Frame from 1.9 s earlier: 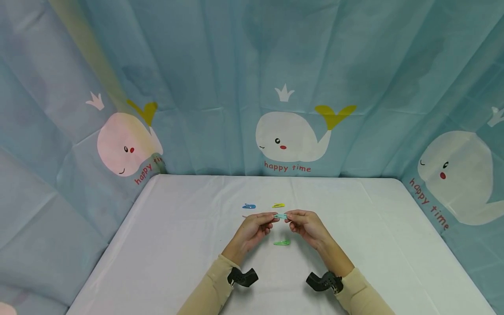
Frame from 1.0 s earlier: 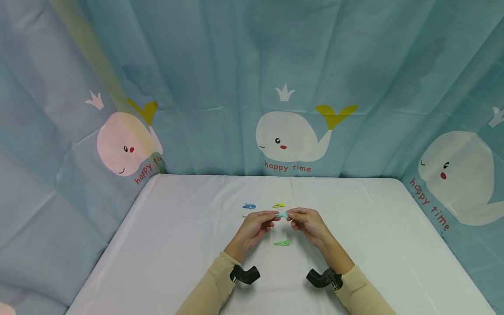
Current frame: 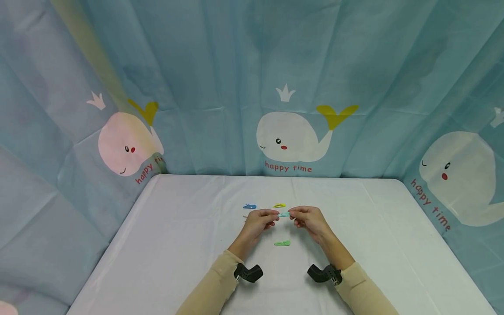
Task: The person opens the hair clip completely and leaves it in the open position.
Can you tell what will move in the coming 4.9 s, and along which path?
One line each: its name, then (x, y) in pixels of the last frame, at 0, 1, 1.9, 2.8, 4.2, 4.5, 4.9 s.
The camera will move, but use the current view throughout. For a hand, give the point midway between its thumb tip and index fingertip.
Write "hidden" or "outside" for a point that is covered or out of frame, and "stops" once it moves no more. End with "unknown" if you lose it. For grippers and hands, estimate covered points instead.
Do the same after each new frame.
left hand: (274, 216) (275, 217) (277, 221) (276, 221) (274, 240) (273, 243) (273, 245)
right hand: (285, 214) (286, 212) (287, 215) (287, 217) (286, 237) (284, 242) (283, 245)

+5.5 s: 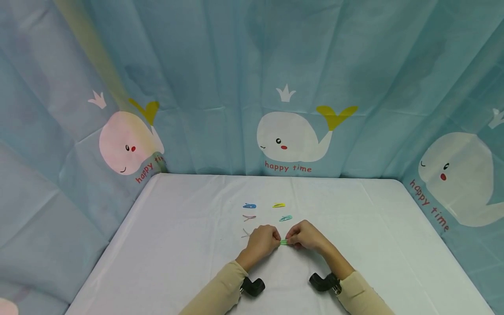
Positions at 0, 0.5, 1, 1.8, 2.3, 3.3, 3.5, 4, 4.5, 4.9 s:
green hair clip: (283, 242) (284, 239) (284, 235) (285, 228) (286, 225) (287, 220) (287, 220) (287, 219) (285, 214) (284, 215)
left hand: (273, 245) (274, 242) (275, 238) (277, 230) (278, 226) (278, 220) (279, 220) (279, 219) (276, 215) (275, 215)
right hand: (283, 244) (283, 240) (283, 235) (284, 230) (285, 224) (285, 219) (286, 218) (287, 217) (285, 213) (284, 213)

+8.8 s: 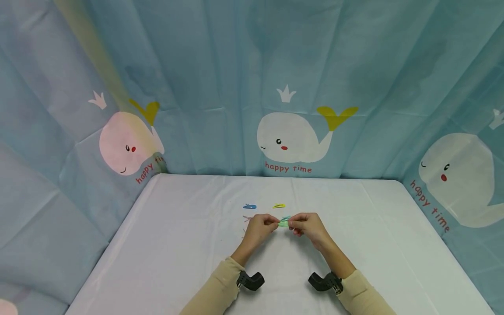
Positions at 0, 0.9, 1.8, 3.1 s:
green hair clip: (283, 224) (284, 229) (284, 236) (285, 241)
left hand: (274, 226) (274, 231) (273, 238) (274, 241)
right hand: (284, 225) (285, 230) (285, 238) (286, 243)

